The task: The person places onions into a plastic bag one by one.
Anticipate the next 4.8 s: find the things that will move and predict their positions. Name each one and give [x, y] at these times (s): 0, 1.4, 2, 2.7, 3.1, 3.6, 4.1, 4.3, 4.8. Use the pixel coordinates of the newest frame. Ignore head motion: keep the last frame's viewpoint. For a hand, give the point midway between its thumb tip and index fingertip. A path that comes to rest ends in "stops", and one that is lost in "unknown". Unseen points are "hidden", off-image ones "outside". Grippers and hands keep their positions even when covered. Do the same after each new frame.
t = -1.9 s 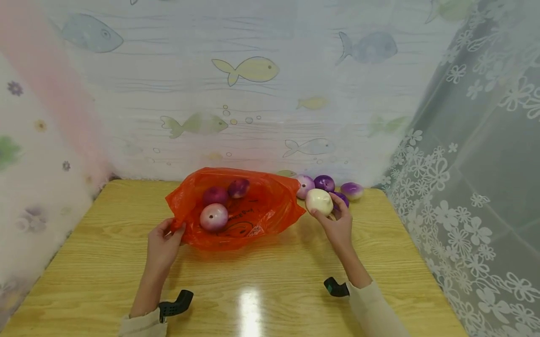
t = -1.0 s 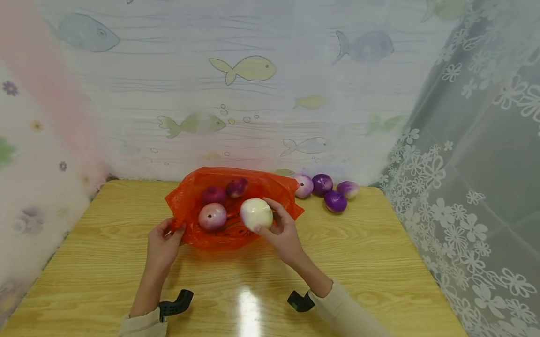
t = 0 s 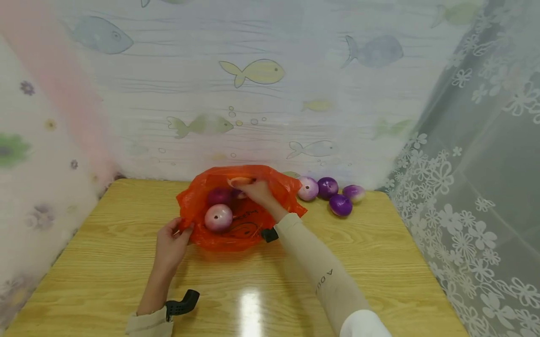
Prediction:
white onion: [240, 183] [263, 178] [269, 194] stops
right hand: [232, 182] [259, 178] [263, 175] [253, 180] [272, 187] [330, 196] [344, 202] [342, 201] [340, 202]

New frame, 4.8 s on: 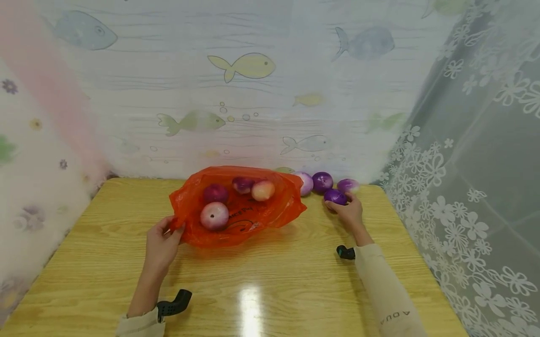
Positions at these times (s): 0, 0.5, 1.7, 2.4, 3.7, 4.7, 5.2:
bright purple onion: [335, 198] [336, 197] [314, 207] [266, 208] [212, 189] [204, 195] [203, 196]
right hand: [334, 197] [334, 196] [313, 207] [265, 208] [205, 188] [201, 185] [210, 188]

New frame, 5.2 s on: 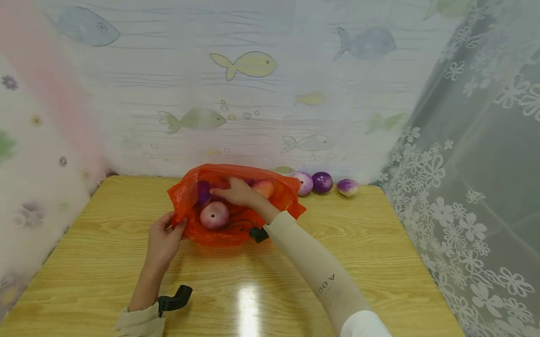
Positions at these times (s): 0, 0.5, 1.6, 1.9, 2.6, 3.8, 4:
right hand: [210, 185] [231, 197] [339, 200] [349, 193] [350, 184] [348, 188] [345, 189]

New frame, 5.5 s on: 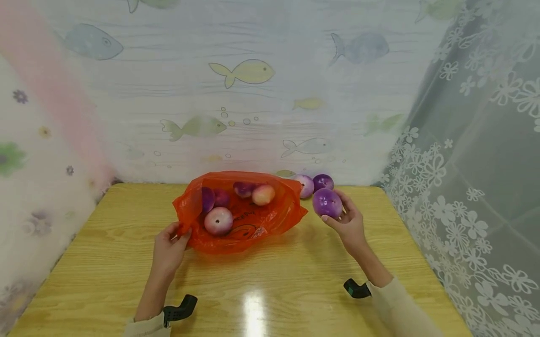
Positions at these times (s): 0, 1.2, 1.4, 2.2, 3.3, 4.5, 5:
purple and white onion: [327, 203] [246, 200] [235, 199] [228, 186] stops
right hand: [325, 204] [243, 200] [231, 197] [221, 189] [226, 187] [277, 174] [318, 173]

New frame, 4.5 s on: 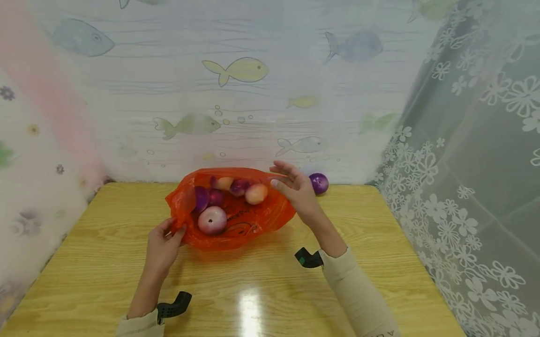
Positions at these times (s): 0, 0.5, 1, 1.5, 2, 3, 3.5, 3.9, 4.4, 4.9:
dark purple onion: [318, 183] [318, 183] [318, 183] [318, 183] [318, 183] [324, 183] [322, 179] [309, 176] [272, 191] [235, 206]
right hand: [272, 173] [313, 172] [323, 180] [320, 182] [319, 182] [325, 183] [322, 178] [310, 176] [272, 191] [234, 203]

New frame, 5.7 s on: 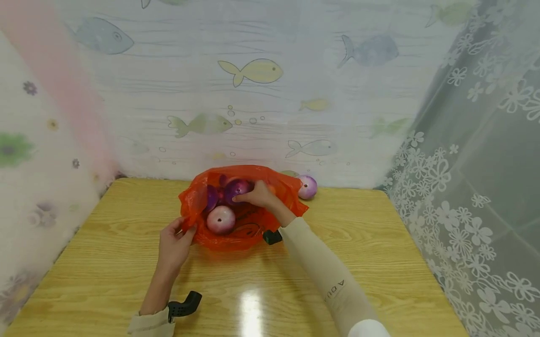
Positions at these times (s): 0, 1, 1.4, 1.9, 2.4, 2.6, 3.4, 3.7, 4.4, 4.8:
dark purple onion: [237, 191] [239, 192] [240, 192] [243, 203] stops
right hand: [233, 191] [234, 193] [236, 193] [241, 191] [261, 163] [287, 153] [311, 186] stops

